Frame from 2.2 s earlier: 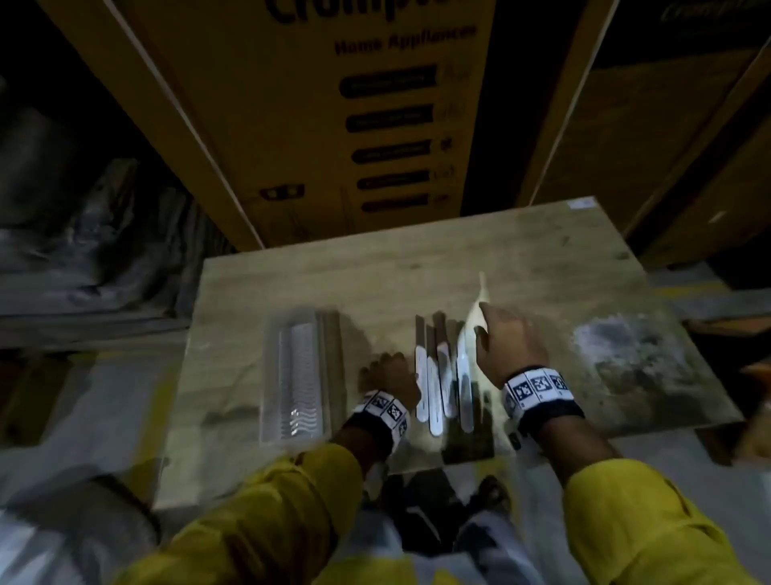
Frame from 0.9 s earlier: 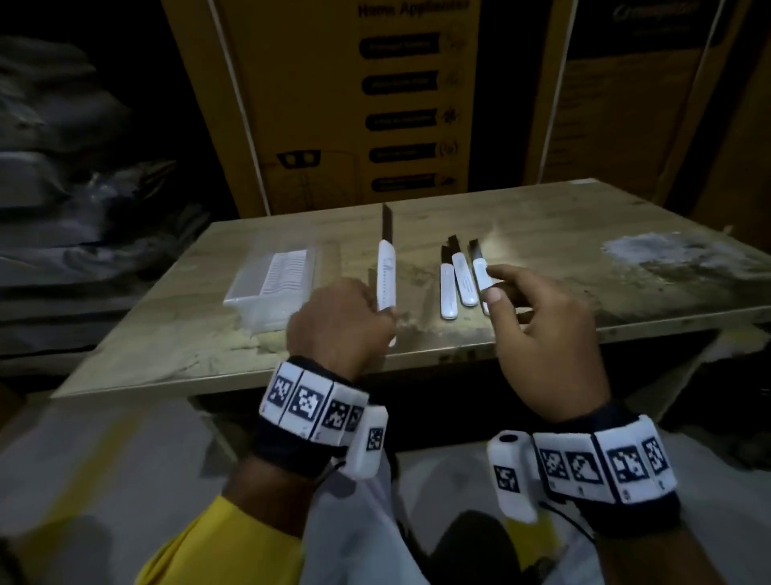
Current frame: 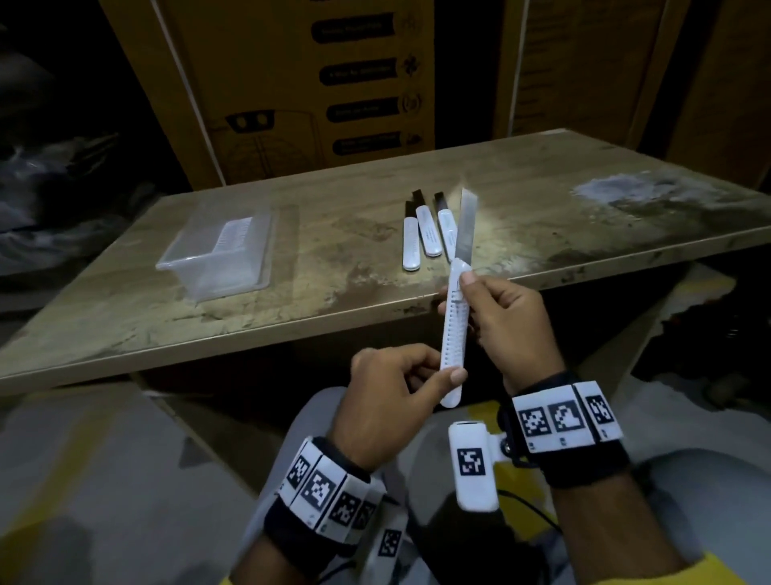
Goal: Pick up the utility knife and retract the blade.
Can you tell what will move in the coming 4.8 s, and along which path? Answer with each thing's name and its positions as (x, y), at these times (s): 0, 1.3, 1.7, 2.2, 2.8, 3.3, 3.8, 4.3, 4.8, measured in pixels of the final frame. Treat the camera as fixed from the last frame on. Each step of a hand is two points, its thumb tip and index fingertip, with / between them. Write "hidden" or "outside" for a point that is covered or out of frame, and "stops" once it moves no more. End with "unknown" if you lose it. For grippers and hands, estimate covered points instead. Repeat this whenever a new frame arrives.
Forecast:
white utility knife: (458, 304) (445, 307) (445, 295) (443, 299) (440, 303) (434, 295) (429, 295) (425, 288) (418, 289)
left hand: (463, 370)/(454, 374) (434, 368)/(441, 364) (439, 368)/(442, 361) (434, 361)/(439, 355) (431, 366)/(436, 357) (428, 355)/(432, 345) (425, 358)/(429, 346) (422, 348)/(428, 338) (419, 352)/(427, 343)
right hand: (464, 273)/(444, 295) (445, 292)/(437, 275) (449, 285)/(435, 294) (439, 298)/(433, 286) (438, 301)/(429, 295) (428, 304)/(426, 284) (426, 307)/(418, 299) (418, 316)/(413, 286) (413, 318)/(404, 291)

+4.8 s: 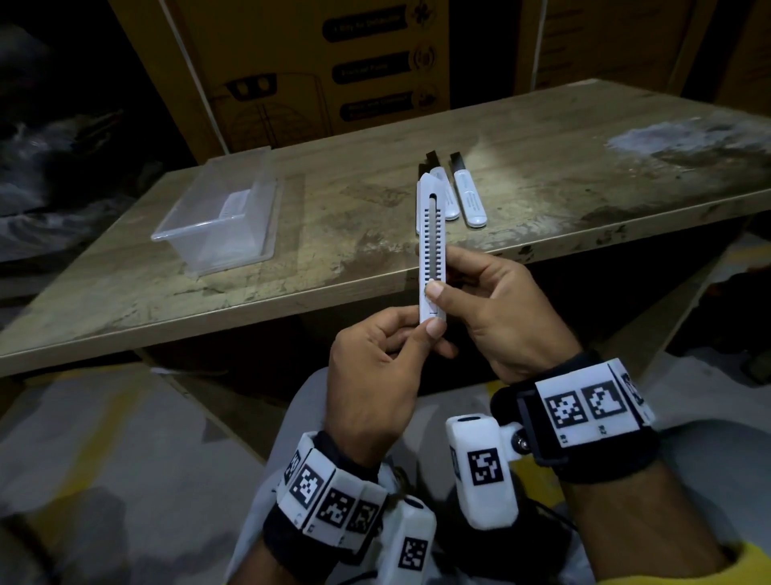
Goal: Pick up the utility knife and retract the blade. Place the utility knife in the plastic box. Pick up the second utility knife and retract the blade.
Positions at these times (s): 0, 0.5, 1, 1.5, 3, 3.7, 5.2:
white utility knife: (432, 250) (439, 249) (434, 246) (333, 210) (211, 228) (217, 223) (217, 223)
white utility knife: (420, 193) (420, 193) (420, 193) (420, 193) (420, 193) (420, 193) (403, 233)
left hand: (435, 322)/(443, 312) (431, 315)/(438, 307) (425, 306)/(432, 304) (198, 235)/(220, 240) (149, 220)/(164, 206) (197, 223)/(163, 205) (390, 211)/(402, 240)
right hand: (427, 285)/(417, 254) (442, 266)/(426, 269) (440, 265)/(424, 266) (329, 206)/(326, 206) (200, 216)/(207, 220) (384, 242)/(401, 234) (400, 301)/(409, 285)

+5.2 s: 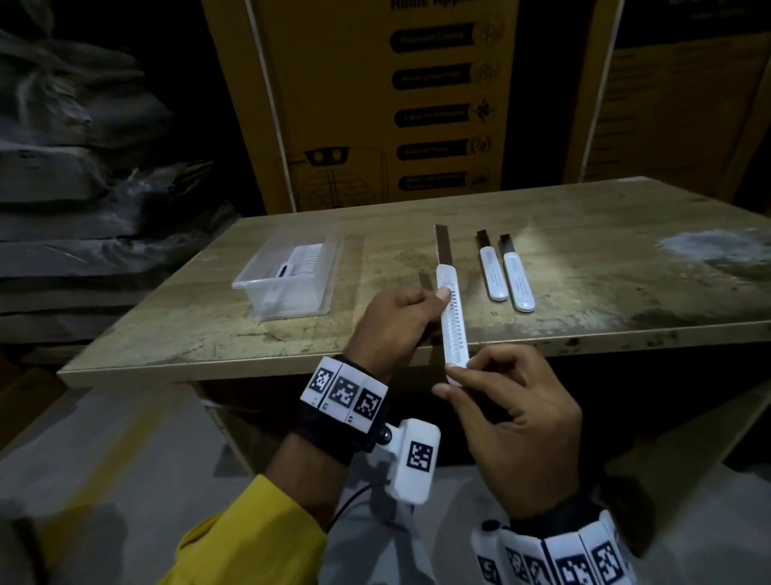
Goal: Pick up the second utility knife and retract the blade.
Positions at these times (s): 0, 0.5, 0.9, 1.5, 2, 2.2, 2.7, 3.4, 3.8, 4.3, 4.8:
white utility knife: (452, 308) (486, 378) (508, 376) (514, 364) (521, 365) (519, 365) (517, 365) (515, 366) (514, 359) (517, 352) (517, 347)
left hand: (445, 290)/(454, 318) (477, 379)/(483, 384) (495, 433)/(496, 435) (492, 446)/(489, 450) (501, 444)/(500, 440) (499, 435)/(499, 433) (496, 448)/(502, 425) (503, 448)/(505, 435) (504, 434)/(505, 427) (507, 431)/(510, 418) (506, 420)/(506, 411)
right hand: (450, 380)/(460, 367) (522, 342)/(505, 338) (530, 341)/(521, 345) (527, 339)/(514, 346) (531, 343)/(521, 336) (523, 352)/(520, 332) (531, 347)/(520, 339) (516, 357)/(518, 325) (520, 348)/(508, 338) (514, 360)/(513, 330) (526, 347)/(512, 342)

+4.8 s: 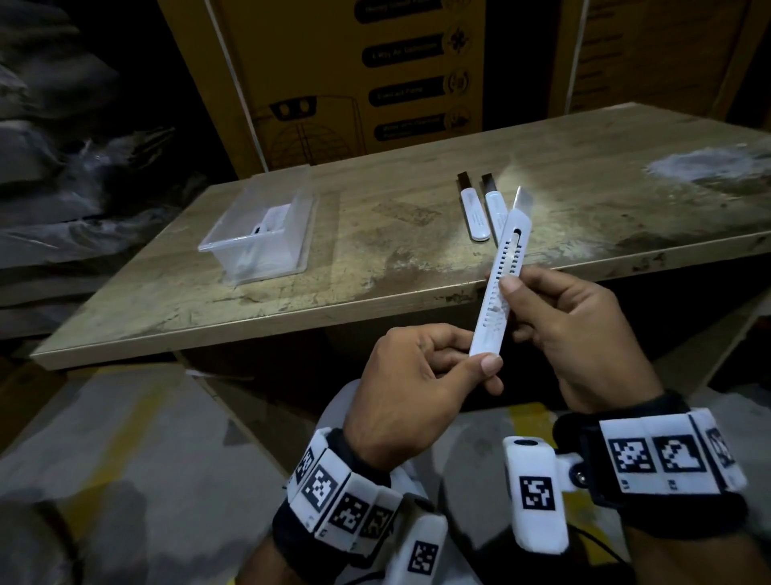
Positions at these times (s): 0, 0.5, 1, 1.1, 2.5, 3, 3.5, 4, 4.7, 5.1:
white utility knife: (500, 283) (503, 281) (494, 277) (494, 278) (492, 259) (489, 263) (483, 265) (484, 258) (481, 262) (473, 259)
left hand: (489, 354)/(490, 346) (492, 355)/(494, 346) (487, 350)/(488, 341) (486, 351)/(487, 343) (485, 336)/(491, 330) (484, 340)/(486, 337) (483, 334)/(488, 330) (485, 336)/(490, 332) (482, 334)/(486, 328) (471, 329)/(478, 322)
right hand: (506, 279)/(492, 276) (493, 296)/(488, 272) (495, 282)/(482, 278) (491, 288)/(482, 279) (494, 290)/(482, 268) (475, 299)/(469, 271) (479, 294)/(461, 270) (479, 284)/(459, 274) (475, 294)/(454, 279) (480, 282)/(452, 284)

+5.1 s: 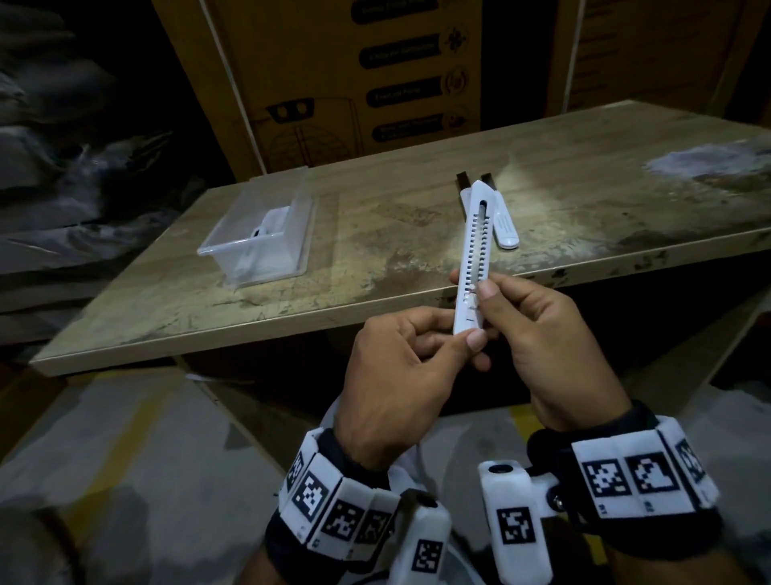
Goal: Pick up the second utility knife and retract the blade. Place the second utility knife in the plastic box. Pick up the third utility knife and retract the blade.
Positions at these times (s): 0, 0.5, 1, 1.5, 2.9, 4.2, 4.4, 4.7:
white utility knife: (475, 259) (400, 225) (255, 183) (262, 227) (267, 238) stops
white utility knife: (466, 201) (466, 201) (466, 201) (466, 201) (466, 201) (440, 247) (434, 241) (448, 261)
left hand: (474, 330)/(480, 323) (297, 257)/(314, 266) (199, 228)/(208, 223) (197, 231)/(207, 226) (266, 247)/(211, 222) (421, 235)/(422, 255) (424, 222)/(434, 245) (434, 240)/(446, 259)
right hand: (481, 282)/(454, 285) (392, 242)/(389, 239) (245, 178)/(267, 146) (253, 234)/(272, 228) (416, 250)/(451, 249) (490, 276)/(494, 269) (475, 278)/(480, 273) (494, 259)/(488, 262)

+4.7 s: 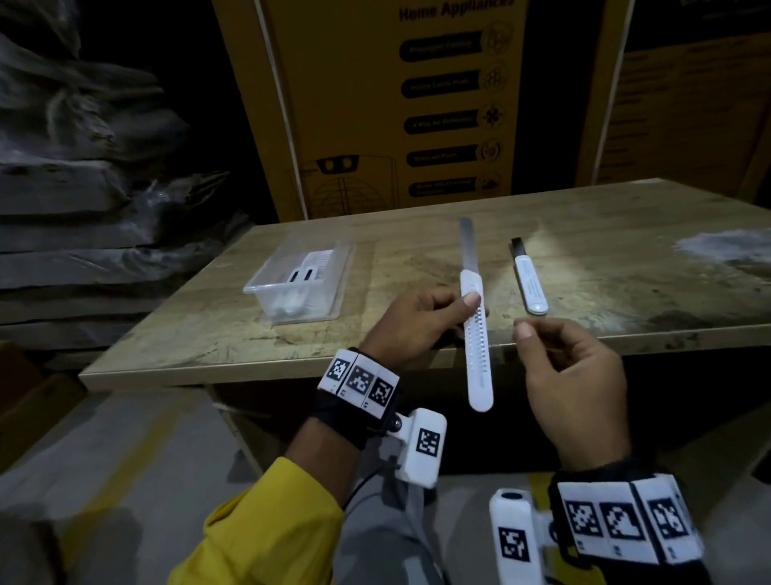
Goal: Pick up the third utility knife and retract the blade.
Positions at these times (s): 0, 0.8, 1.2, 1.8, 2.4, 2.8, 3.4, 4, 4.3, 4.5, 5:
white utility knife: (475, 317) (523, 329) (545, 319) (545, 320) (535, 328) (528, 319) (533, 323) (528, 316) (521, 318) (524, 318) (525, 309)
left hand: (466, 300)/(475, 318) (493, 365)/(497, 362) (479, 387)/(488, 371) (479, 384)/(480, 372) (480, 382)/(480, 372) (484, 372)/(489, 362) (482, 378)/(485, 370) (481, 373)/(483, 367) (483, 369)/(483, 363) stops
right hand: (524, 326)/(518, 328) (553, 307)/(542, 310) (579, 298)/(568, 300) (562, 304)/(556, 310) (542, 313)/(550, 303) (531, 309)/(524, 314) (532, 316)/(528, 313) (508, 328)/(523, 301) (511, 325)/(510, 315) (509, 327)/(513, 313) (498, 333)/(507, 307)

